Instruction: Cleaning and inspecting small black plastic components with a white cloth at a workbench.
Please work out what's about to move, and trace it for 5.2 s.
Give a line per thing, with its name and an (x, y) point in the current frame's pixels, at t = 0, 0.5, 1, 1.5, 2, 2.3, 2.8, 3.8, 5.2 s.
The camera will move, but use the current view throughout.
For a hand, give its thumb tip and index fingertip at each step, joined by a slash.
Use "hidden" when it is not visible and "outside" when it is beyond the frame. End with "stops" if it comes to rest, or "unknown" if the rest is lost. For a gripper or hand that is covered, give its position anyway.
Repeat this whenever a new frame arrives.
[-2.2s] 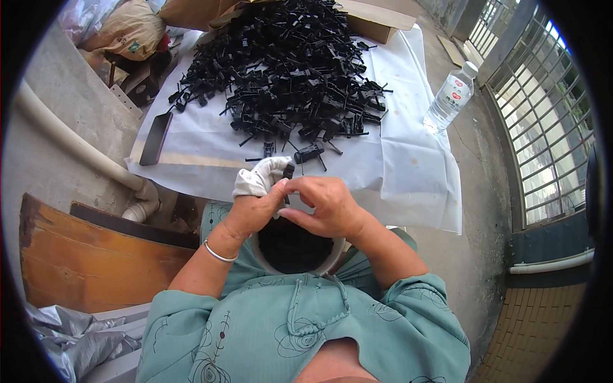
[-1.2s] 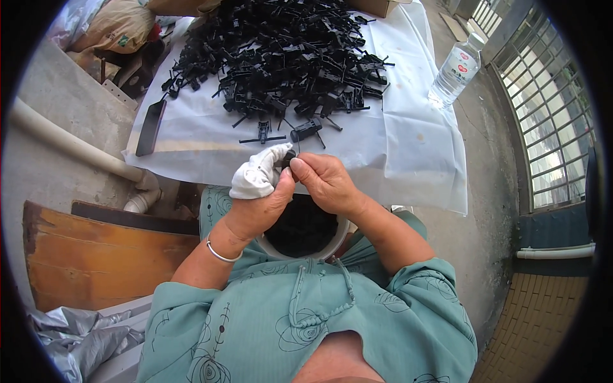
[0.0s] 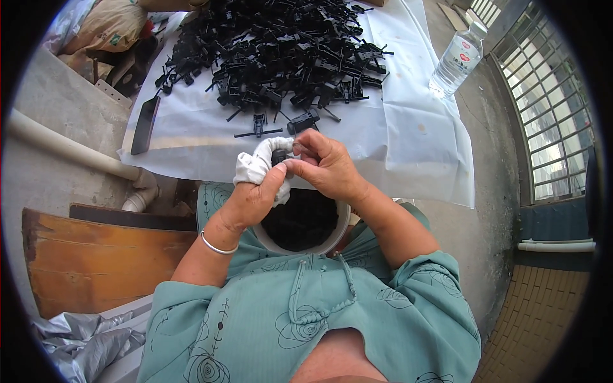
black plastic component: (303, 122) (303, 122) (287, 126) (302, 107) (286, 139) (294, 153) (286, 151) (282, 161) hidden
black plastic component: (259, 124) (259, 124) (259, 124) (259, 124) (259, 124) (259, 124) (259, 124) (259, 124) (252, 138)
left hand: (281, 169)/(290, 150) (280, 171)/(283, 153) (265, 139)/(272, 135) (283, 125)/(282, 110) (282, 141)/(283, 128) (294, 162)/(293, 143) (290, 160)/(286, 140) (281, 169)/(291, 149) (257, 140)/(250, 120)
right hand: (288, 160)/(291, 156) (285, 162)/(295, 168) (306, 141)/(311, 140) (322, 137)/(322, 133) (291, 169)/(299, 156) (296, 145)/(305, 151) (288, 152)/(287, 161) (290, 165)/(294, 164) (276, 155)/(278, 152)

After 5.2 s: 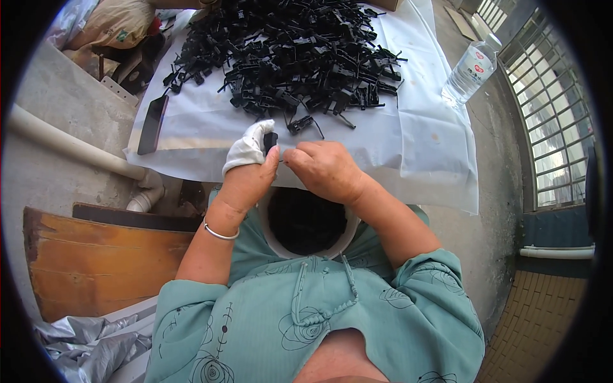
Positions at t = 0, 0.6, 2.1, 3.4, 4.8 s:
black plastic component: (270, 142) (287, 147) (290, 162) hidden hidden
black plastic component: (301, 124) (301, 124) (301, 124) (304, 147) (319, 157)
left hand: (273, 144)/(266, 123) (289, 160)/(289, 141) (291, 168)/(295, 152) (277, 169)/(277, 145) (307, 175)/(313, 164)
right hand: (293, 159)/(295, 156) (294, 149)/(300, 161) (295, 166)/(303, 171) (327, 141)/(332, 140) (310, 159)/(317, 160)

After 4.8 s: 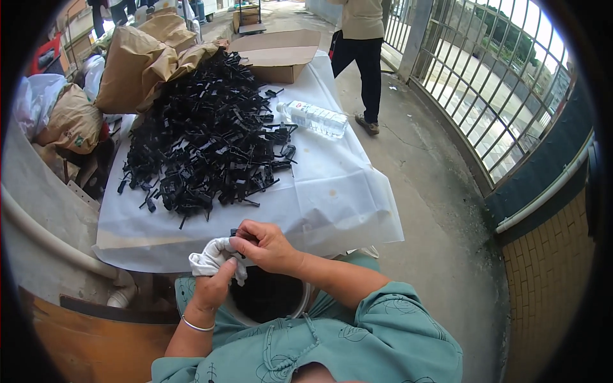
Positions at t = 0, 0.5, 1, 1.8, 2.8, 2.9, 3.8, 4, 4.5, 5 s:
black plastic component: (237, 239) (232, 242) (229, 242) (214, 243) (226, 247) (228, 247) hidden hidden hidden hidden
black plastic component: hidden hidden hidden hidden hidden hidden (230, 210) (232, 205) (229, 224) (236, 230)
left hand: (233, 256)/(235, 246) (229, 248)/(228, 237) (231, 250)/(227, 235) (221, 246)/(215, 240) (229, 253)/(231, 238) (232, 256)/(235, 242) (211, 230)/(219, 225) (222, 219)/(231, 215) (222, 228)/(224, 218) (236, 237)/(234, 223)
right hand: (232, 243)/(238, 242) (232, 264)/(234, 254) (231, 251)/(239, 251) (234, 250)/(235, 244) (232, 249)/(239, 258) (235, 249)/(243, 259) (250, 225)/(253, 224) (257, 218)/(260, 216) (247, 241)/(248, 236) (238, 256)/(244, 249)

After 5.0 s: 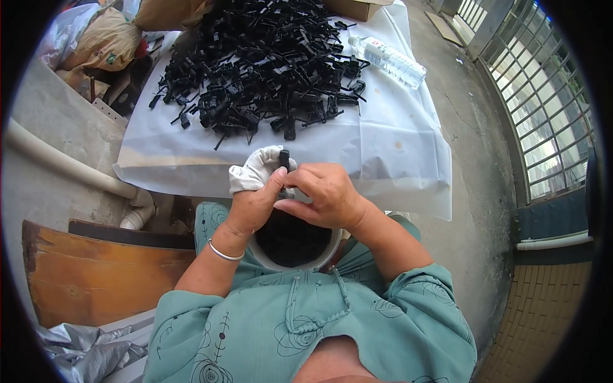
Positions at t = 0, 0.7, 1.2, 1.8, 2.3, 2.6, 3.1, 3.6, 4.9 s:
black plastic component: (284, 160) (282, 169) (265, 164) (271, 172) (268, 174) (265, 174) hidden hidden hidden
black plastic component: (289, 128) (289, 128) (289, 128) (289, 128) (289, 128) (289, 128) (300, 129) (275, 172) (250, 158)
left hand: (283, 168)/(282, 152) (284, 180)/(281, 162) (272, 172)/(267, 158) (275, 177)/(280, 160) (269, 180)/(276, 162) (270, 182)/(274, 167) (259, 174)/(261, 163) (272, 185)/(273, 161) (259, 167)/(256, 144)
right hand: (282, 191)/(291, 184) (289, 172)/(295, 178) (288, 178)/(291, 178) (280, 182)/(288, 179) (280, 178)/(286, 183) (272, 176)/(280, 182) (297, 140)/(309, 132) (288, 185)/(285, 161) (284, 183)/(286, 177)

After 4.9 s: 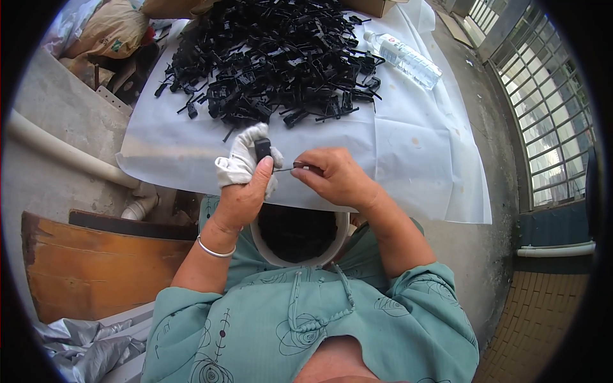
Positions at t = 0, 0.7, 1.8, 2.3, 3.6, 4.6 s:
black plastic component: (262, 150) (282, 165) hidden hidden hidden hidden
black plastic component: (294, 117) (294, 117) (305, 188) (296, 148) (272, 150) (290, 159)
thin metal hand tool: (295, 168) hidden (309, 155) hidden (295, 170) hidden
left hand: (270, 160)/(268, 135) (286, 175)/(289, 157) (296, 198)/(303, 179) (291, 157)/(289, 143) (278, 153)/(278, 134) (287, 169)/(296, 155)
right hand: (295, 177)/(297, 170) (288, 167)/(294, 175) (307, 165)/(309, 175) (288, 176)/(291, 166) (306, 166)/(307, 161) (289, 161)/(294, 172)

